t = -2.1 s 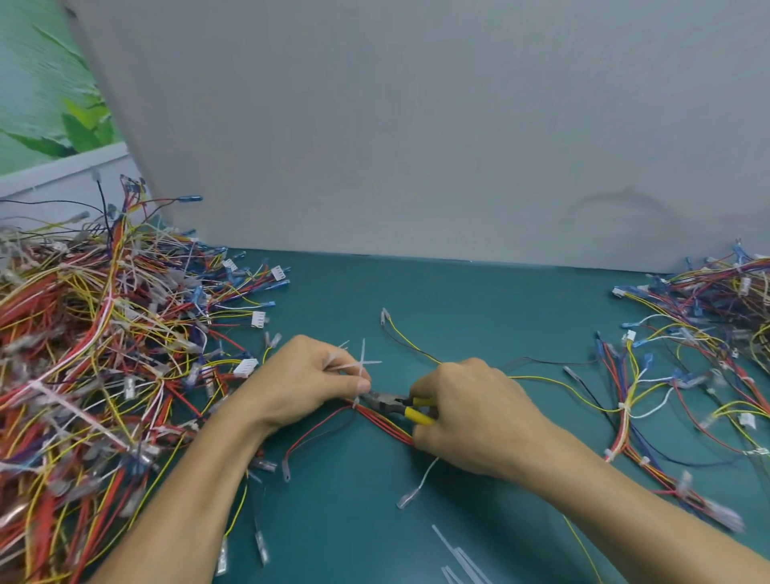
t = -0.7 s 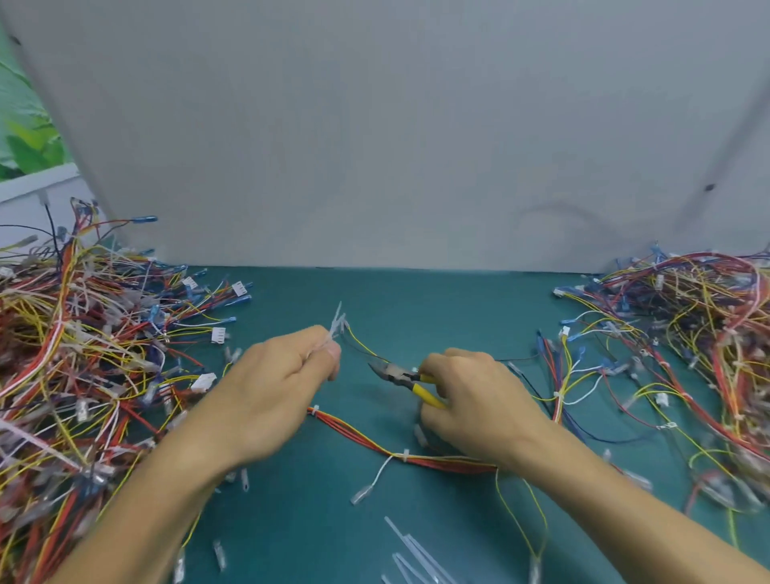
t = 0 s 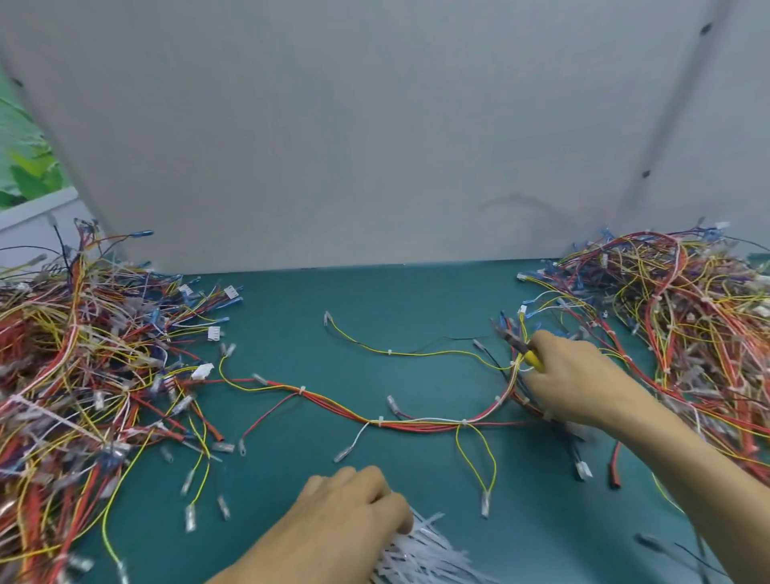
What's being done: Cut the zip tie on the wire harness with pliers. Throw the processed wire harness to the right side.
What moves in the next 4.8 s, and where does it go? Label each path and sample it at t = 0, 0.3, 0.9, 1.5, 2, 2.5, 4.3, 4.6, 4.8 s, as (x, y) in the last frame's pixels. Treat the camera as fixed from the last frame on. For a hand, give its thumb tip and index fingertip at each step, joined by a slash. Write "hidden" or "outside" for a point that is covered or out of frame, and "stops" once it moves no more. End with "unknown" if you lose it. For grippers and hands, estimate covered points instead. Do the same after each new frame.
yellow-handled cutting pliers: (529, 355) (531, 353) (508, 336) (487, 276) (507, 285) (521, 289) hidden (628, 153) (613, 179)
red, yellow and white wire harness: (415, 425) (416, 426) (414, 421) (403, 376) (398, 344) (402, 319) hidden (639, 235) (692, 295)
left hand: (395, 556)/(422, 511) (340, 401)/(308, 438) (322, 358)/(316, 377) (344, 304)/(347, 283) (327, 289)/(322, 272) (311, 285)/(302, 272) (392, 343)/(390, 336) (392, 348)/(390, 341) (394, 349)/(391, 343)
right hand: (531, 362)/(539, 363) (518, 354)/(549, 365) (504, 346)/(516, 356) (453, 277)/(453, 278) (476, 270)/(475, 267) (496, 270)/(498, 266) unknown

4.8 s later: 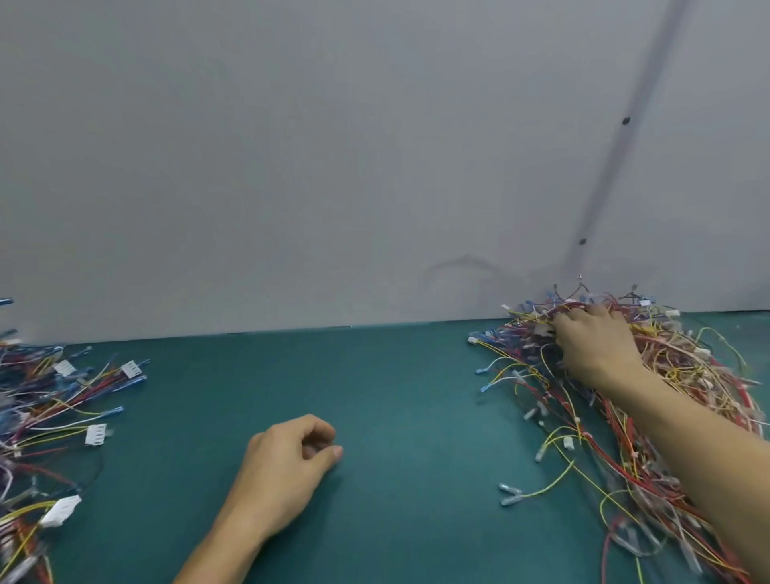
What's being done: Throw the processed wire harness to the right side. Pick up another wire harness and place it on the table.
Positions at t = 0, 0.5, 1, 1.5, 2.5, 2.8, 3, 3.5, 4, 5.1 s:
yellow-handled cutting pliers: (564, 252) (536, 307) (461, 371) (406, 474) (408, 476) (407, 477) (407, 476) (400, 487) (374, 519) (483, 428)
red, yellow and white wire harness: outside outside outside outside outside outside outside outside (117, 225) (368, 461)
left hand: (341, 446)/(338, 439) (342, 451)/(340, 437) (345, 452)/(339, 435) (290, 415)/(280, 406) outside outside outside outside outside/(237, 50) (402, 484)/(389, 397)
right hand: (574, 337)/(568, 327) (520, 316)/(510, 309) (433, 387)/(446, 399) (389, 481)/(402, 453) (391, 479)/(397, 454) (389, 477)/(396, 455) (390, 479)/(396, 454) (384, 490)/(390, 474) (357, 539)/(367, 521) (450, 423)/(468, 434)

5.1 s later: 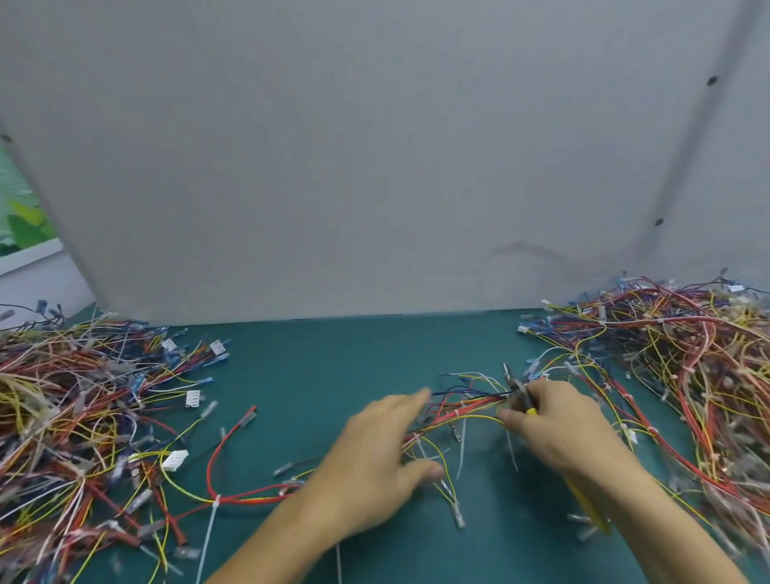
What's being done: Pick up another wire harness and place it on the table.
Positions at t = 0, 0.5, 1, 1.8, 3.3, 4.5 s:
yellow-handled cutting pliers: (533, 413) (510, 412) (594, 389) (486, 366) (532, 410) (531, 410)
red, yellow and white wire harness: (415, 434) (377, 453) (400, 358) (409, 416) (395, 415) (436, 492)
left hand: (447, 457)/(435, 377) (266, 480)/(269, 467) (235, 338)/(241, 348) (291, 413)/(302, 413) (291, 432)/(308, 434) (358, 400)/(362, 394)
right hand: (498, 406)/(517, 417) (484, 409)/(506, 410) (526, 363)/(527, 373) (461, 373)/(460, 362) (509, 414)/(520, 417) (505, 424)/(522, 425)

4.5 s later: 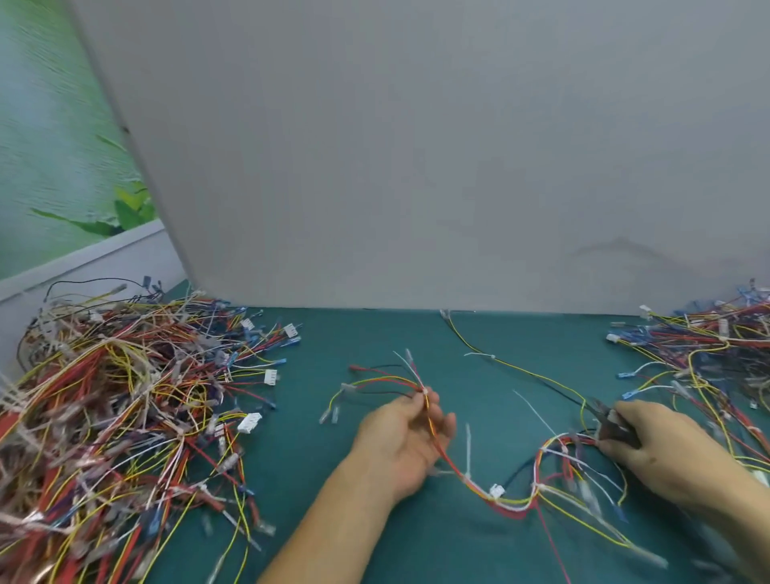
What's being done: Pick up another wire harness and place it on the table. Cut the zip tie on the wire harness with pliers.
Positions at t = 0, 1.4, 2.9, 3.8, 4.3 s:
yellow-handled cutting pliers: (628, 431) (647, 428) (658, 392) (665, 468) (632, 472)
red, yellow and white wire harness: (511, 506) (451, 491) (447, 517) (460, 517) (464, 515)
left hand: (429, 398)/(435, 393) (355, 405)/(353, 386) (356, 404)/(357, 403) (573, 453)/(571, 422) (561, 438)/(561, 448)
right hand: (593, 443)/(616, 447) (616, 438)/(624, 445) (606, 382)/(624, 393) (670, 472)/(640, 469) (655, 465)/(626, 457)

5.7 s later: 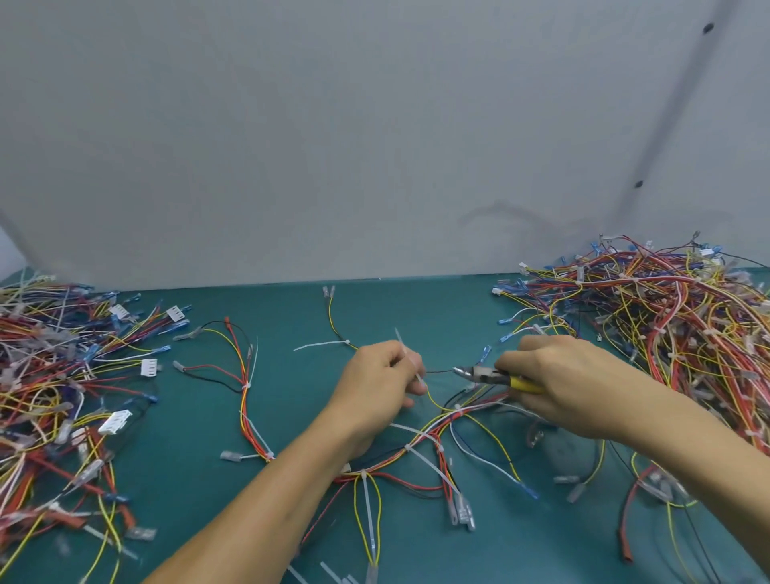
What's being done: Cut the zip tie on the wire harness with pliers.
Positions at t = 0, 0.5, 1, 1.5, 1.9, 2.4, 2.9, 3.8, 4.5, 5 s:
yellow-handled cutting pliers: (513, 380) (463, 370) (376, 339) (379, 348) (381, 344) (376, 348) (371, 349) (498, 418) (502, 464) (496, 462)
bunch of white zip tie tails: (403, 349) (342, 337) hidden hidden hidden hidden hidden (372, 382) (405, 420) (405, 420)
left hand: (409, 363)/(424, 378) (326, 325)/(337, 317) (319, 302)/(314, 327) (341, 349)/(341, 357) (340, 349)/(340, 356) (341, 348)/(339, 354) (343, 350)/(337, 356) (389, 414)/(392, 398) (437, 437)/(432, 436) (434, 436)/(429, 439)
right hand: (497, 382)/(496, 374) (470, 385)/(469, 358) (390, 340)/(389, 337) (417, 359)/(413, 360) (427, 370)/(415, 359) (419, 363)/(411, 362) (426, 388)/(406, 379) (498, 429)/(510, 415) (503, 477)/(501, 442) (493, 469)/(501, 440)

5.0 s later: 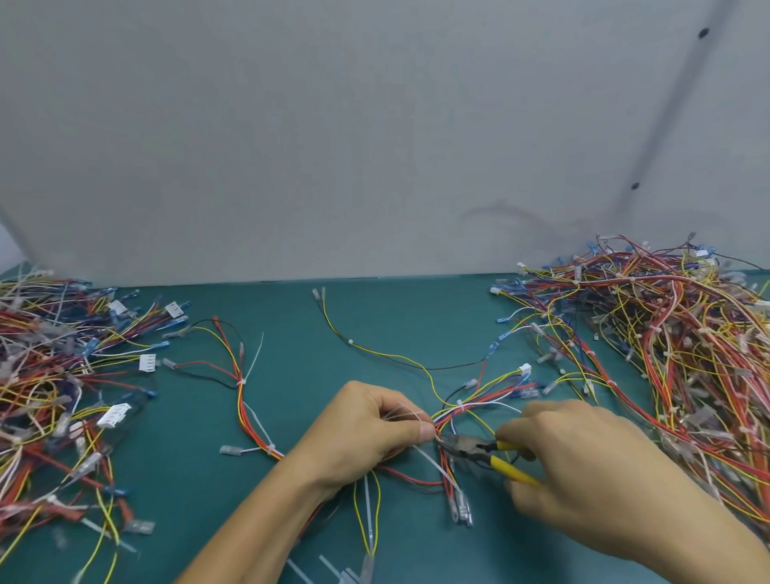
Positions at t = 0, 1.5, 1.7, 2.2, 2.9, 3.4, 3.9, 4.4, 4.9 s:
yellow-handled cutting pliers: (494, 456) (477, 415) (475, 424) (459, 435) (456, 434) (447, 445) (441, 442) (438, 455) (425, 460)
bunch of white zip tie tails: (404, 415) (409, 421) (392, 402) (377, 392) (378, 394) (374, 391) (319, 368) (357, 454) (351, 420)
left hand: (433, 431)/(428, 433) (432, 441)/(423, 424) (407, 419)/(403, 427) (400, 414)/(390, 416) (401, 416)/(394, 417) (397, 416)/(391, 414) (329, 400)/(352, 399) (376, 485)/(377, 457) (363, 438)/(349, 450)
right hand: (492, 463)/(499, 435) (481, 426)/(462, 387) (479, 437)/(458, 402) (467, 446)/(445, 413) (465, 441)/(443, 412) (470, 447)/(464, 433) (447, 459)/(423, 417) (440, 465)/(422, 426) (432, 473)/(427, 445)

